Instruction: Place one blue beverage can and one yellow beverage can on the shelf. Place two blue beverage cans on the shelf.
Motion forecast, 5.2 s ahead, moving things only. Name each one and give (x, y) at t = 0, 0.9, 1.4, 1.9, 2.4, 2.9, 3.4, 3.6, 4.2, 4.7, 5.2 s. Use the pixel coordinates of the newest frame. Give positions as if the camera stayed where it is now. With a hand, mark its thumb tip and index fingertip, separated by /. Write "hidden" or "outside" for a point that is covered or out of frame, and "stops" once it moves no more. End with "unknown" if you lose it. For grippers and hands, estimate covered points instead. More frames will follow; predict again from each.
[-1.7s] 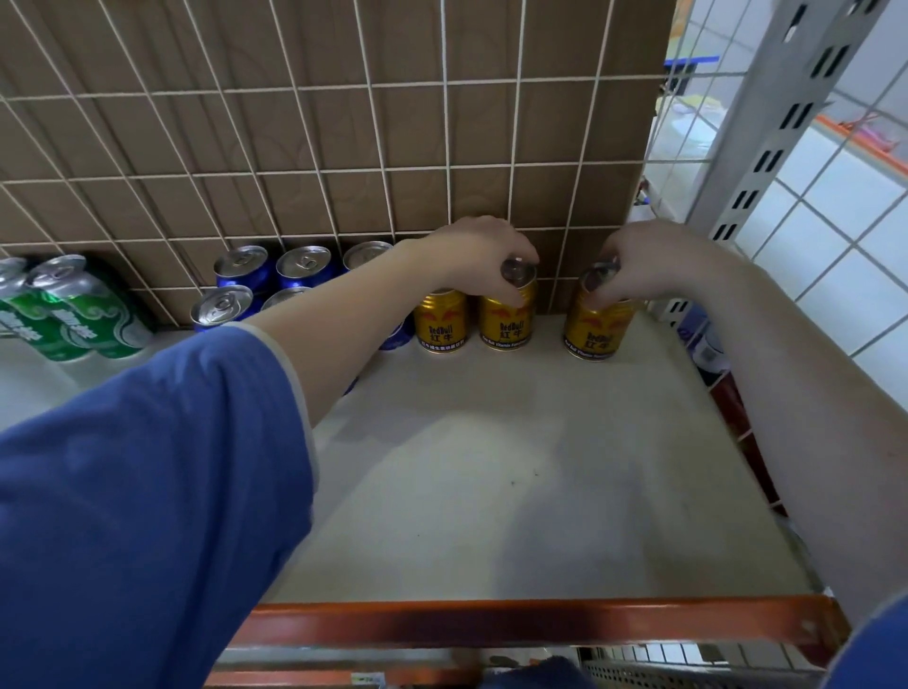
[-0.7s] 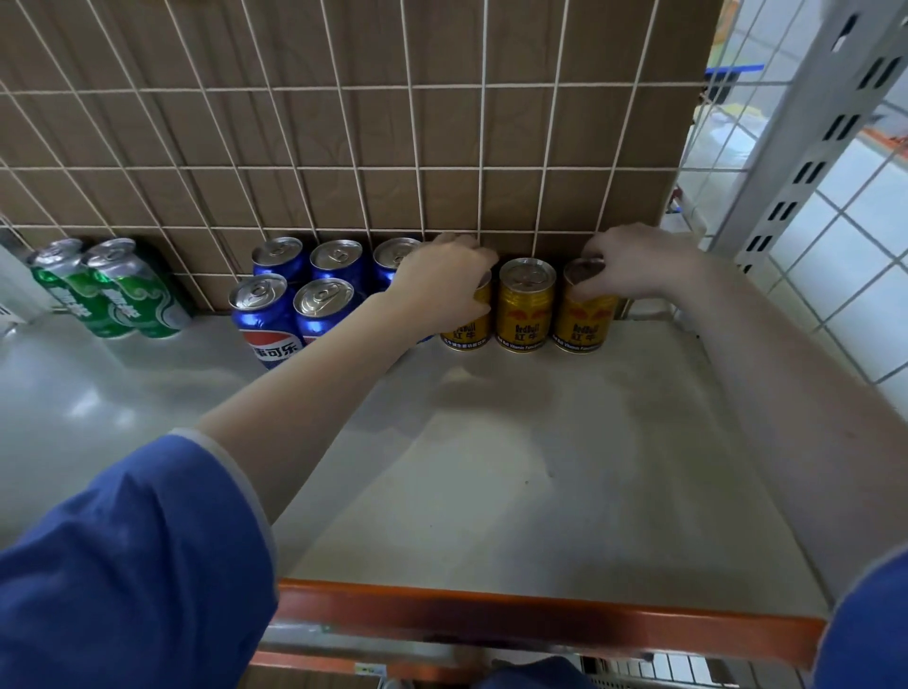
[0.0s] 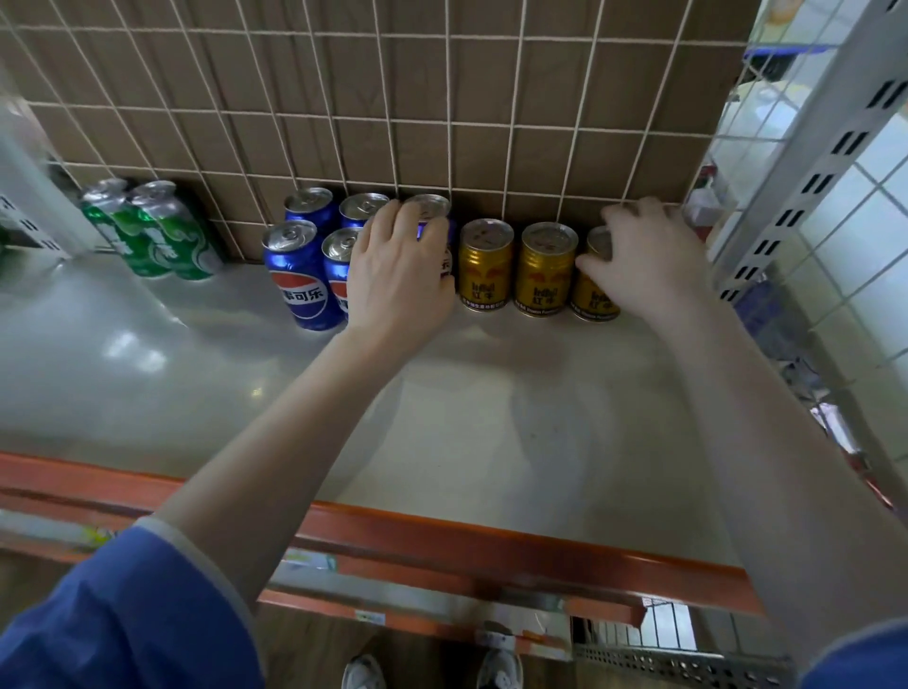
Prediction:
blue Pepsi can: hidden outside outside outside outside outside outside outside outside outside (107, 355)
blue Pepsi can: hidden outside outside outside outside outside outside outside outside (10, 414) (267, 410)
left hand: (447, 261)/(436, 205) outside outside outside outside outside outside outside outside outside (134, 340)/(126, 292)
right hand: (582, 250)/(612, 218) (26, 399)/(70, 356) outside outside outside outside outside outside outside outside/(16, 337) (228, 392)/(290, 333)

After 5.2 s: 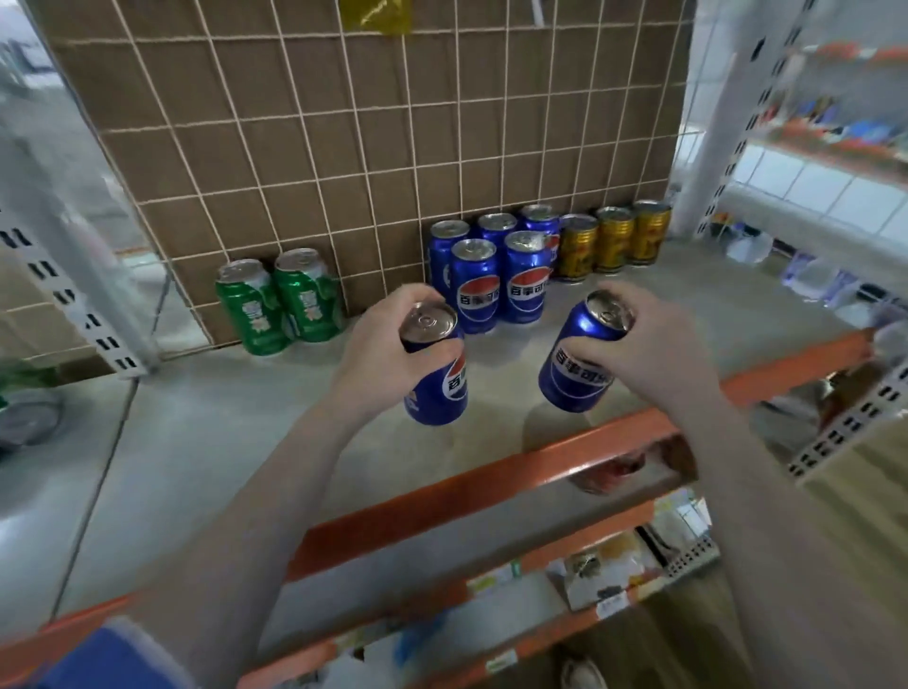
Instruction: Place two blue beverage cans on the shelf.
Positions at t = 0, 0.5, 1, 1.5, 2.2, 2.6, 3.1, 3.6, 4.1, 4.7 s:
blue Pepsi can: (433, 365) (561, 326) (563, 321) (563, 320) (515, 307) (492, 319) stops
blue Pepsi can: (585, 352) (645, 272) (593, 261) (570, 266) stops
left hand: (457, 341)/(447, 300) (583, 313)/(571, 268) (586, 309)/(571, 263) (585, 309)/(578, 256) (533, 296)/(533, 250) (505, 308)/(513, 269) (492, 304)/(520, 270) (500, 321)/(478, 271) (324, 475)/(266, 452) outside
right hand: (567, 343)/(590, 285) (638, 274)/(616, 230) (590, 265)/(558, 223) (565, 266)/(537, 222) (571, 331)/(566, 294) (555, 363)/(558, 346) (560, 370)/(564, 352) (573, 368)/(578, 342) (469, 438)/(471, 405) (8, 583)/(46, 512)

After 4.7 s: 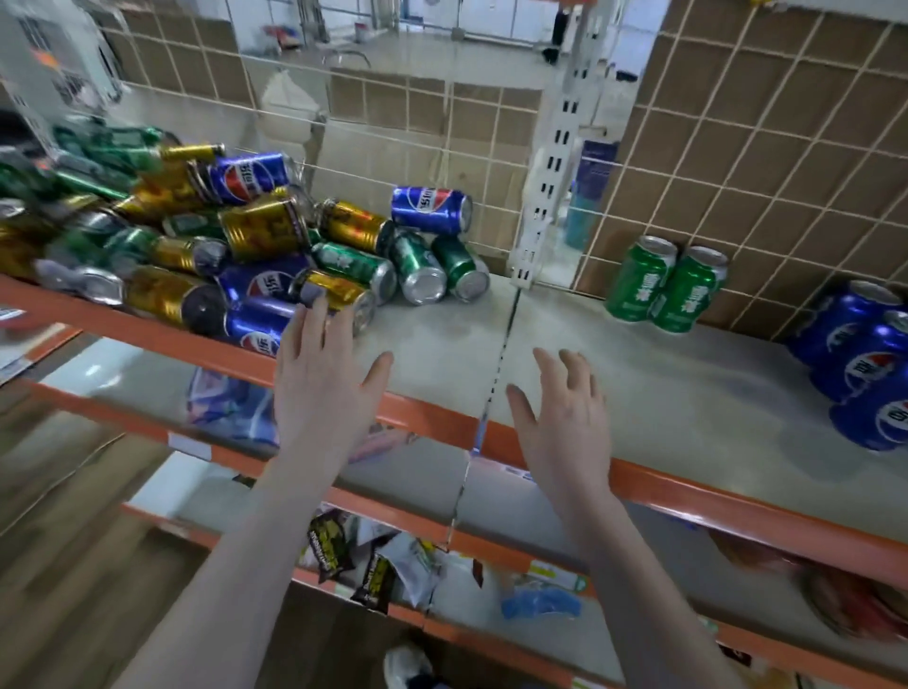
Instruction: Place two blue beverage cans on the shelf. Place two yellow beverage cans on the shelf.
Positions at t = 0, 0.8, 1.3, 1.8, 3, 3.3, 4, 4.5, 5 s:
yellow Red Bull can: (265, 226) (265, 226) (267, 221) (257, 212) (556, 373) (805, 452) outside outside outside
yellow Red Bull can: (355, 226) (355, 226) (357, 224) (347, 212) (727, 475) outside outside outside outside
left hand: (379, 354)/(340, 316) (285, 231)/(262, 177) (281, 254)/(271, 192) (271, 241)/(263, 192) (590, 382)/(606, 320) (845, 474)/(863, 401) outside outside outside
right hand: (515, 390)/(541, 359) (371, 230)/(395, 200) (346, 238)/(374, 209) (335, 223)/(360, 190) (717, 437)/(768, 403) outside outside outside outside

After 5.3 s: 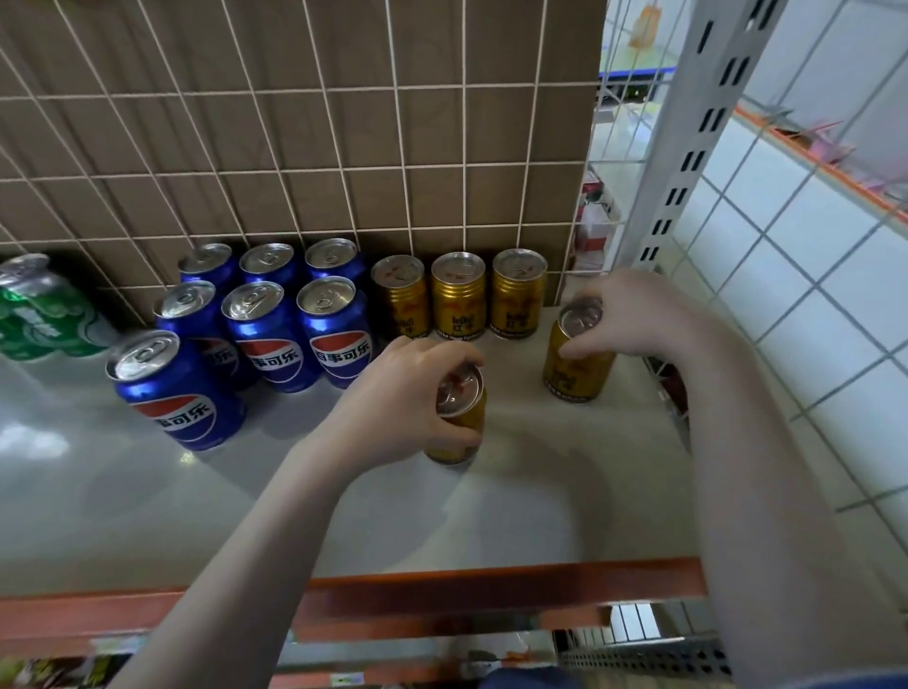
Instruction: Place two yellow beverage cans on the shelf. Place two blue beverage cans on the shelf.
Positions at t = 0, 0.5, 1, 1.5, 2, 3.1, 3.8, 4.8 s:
yellow Red Bull can: (454, 413) (445, 397) (436, 368) (415, 335) (408, 346) (395, 343) stops
yellow Red Bull can: (579, 351) (575, 290) (570, 292) stops
left hand: (486, 428)/(493, 345) (473, 414)/(490, 336) (461, 385)/(477, 311) (430, 344)/(462, 288) (406, 349)/(453, 292) (176, 481)/(128, 415) outside outside
right hand: (556, 351)/(576, 315) (583, 291)/(554, 241) (569, 291)/(551, 240) (521, 376)/(530, 339) (506, 403)/(518, 375) (324, 480)/(348, 430) outside outside

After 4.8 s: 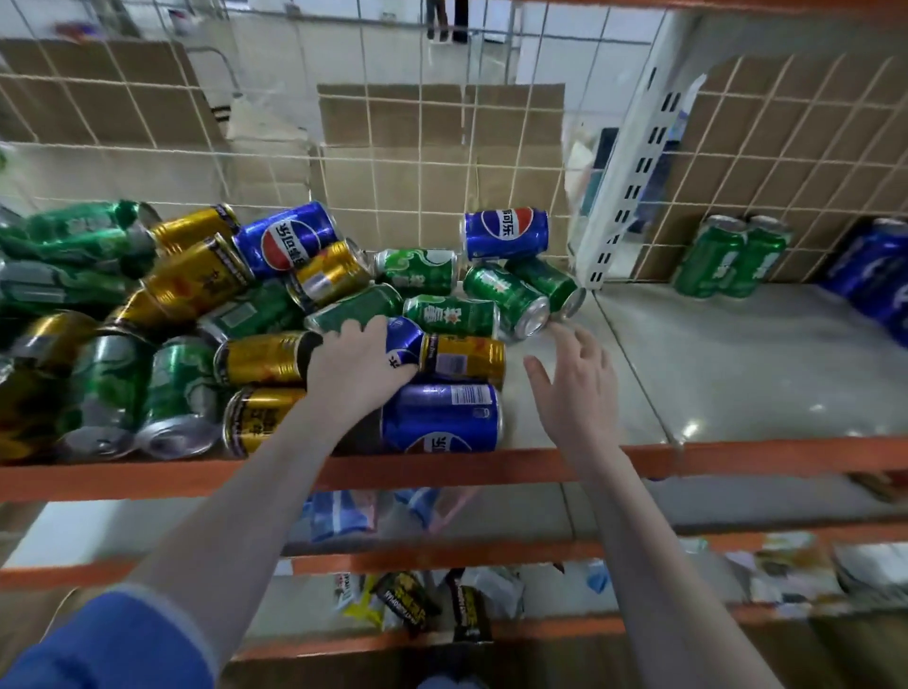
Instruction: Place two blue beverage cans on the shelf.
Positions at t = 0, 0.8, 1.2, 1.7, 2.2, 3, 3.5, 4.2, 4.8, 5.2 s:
blue Pepsi can: (397, 345) (393, 343) (393, 329) (373, 286) (490, 282) outside outside outside outside outside
blue Pepsi can: (505, 232) (495, 234) (489, 237) (535, 222) (680, 379) outside outside outside outside outside
left hand: (419, 363)/(382, 319) (414, 367)/(377, 323) (416, 350)/(377, 305) (403, 283)/(368, 259) (527, 297)/(479, 238) outside outside outside outside outside
right hand: (531, 357)/(554, 326) (494, 254)/(504, 207) (477, 257)/(506, 217) (508, 248)/(555, 204) (644, 370)/(710, 337) outside outside outside outside outside

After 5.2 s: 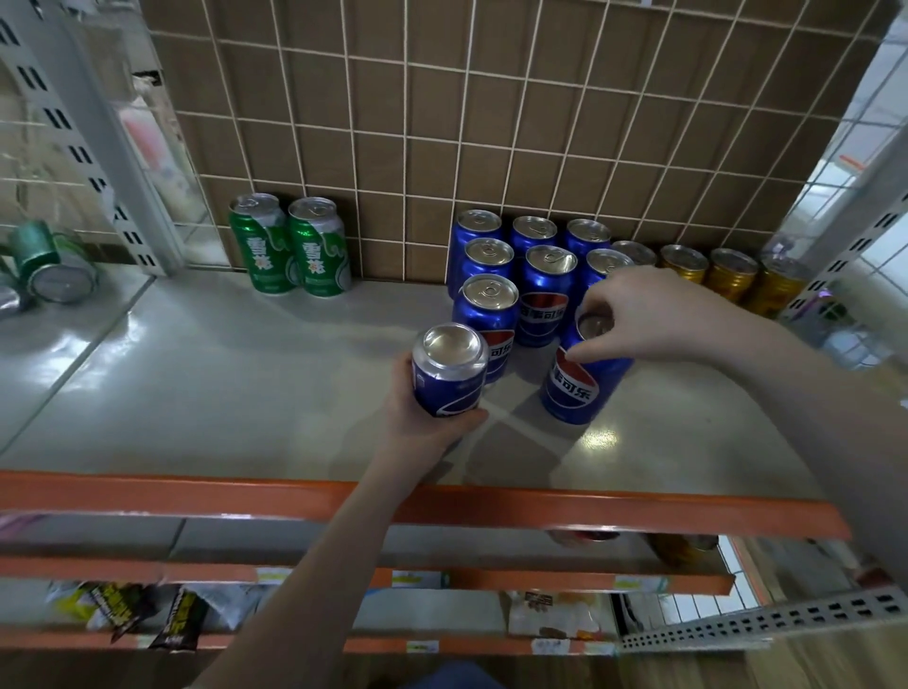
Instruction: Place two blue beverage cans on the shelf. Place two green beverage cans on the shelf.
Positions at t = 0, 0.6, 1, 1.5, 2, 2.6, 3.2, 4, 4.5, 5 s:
blue Pepsi can: (450, 372) (452, 372) (496, 398) (619, 423) (621, 379) (606, 341) (616, 339) hidden hidden hidden
blue Pepsi can: (585, 369) (546, 341) (553, 341) (553, 341) (553, 341) (553, 341) (553, 341) hidden hidden hidden
left hand: (478, 418)/(437, 356) (488, 420)/(442, 354) (516, 455)/(483, 369) (637, 464)/(632, 380) (660, 390)/(669, 343) (640, 343)/(646, 283) (478, 411)/(444, 351) outside outside outside
right hand: (558, 351)/(580, 320) (539, 333)/(515, 283) (624, 361)/(632, 320) (691, 428)/(692, 402) (688, 422)/(691, 413) (683, 430)/(694, 426) (584, 459)/(603, 422) (21, 434)/(59, 383) outside outside

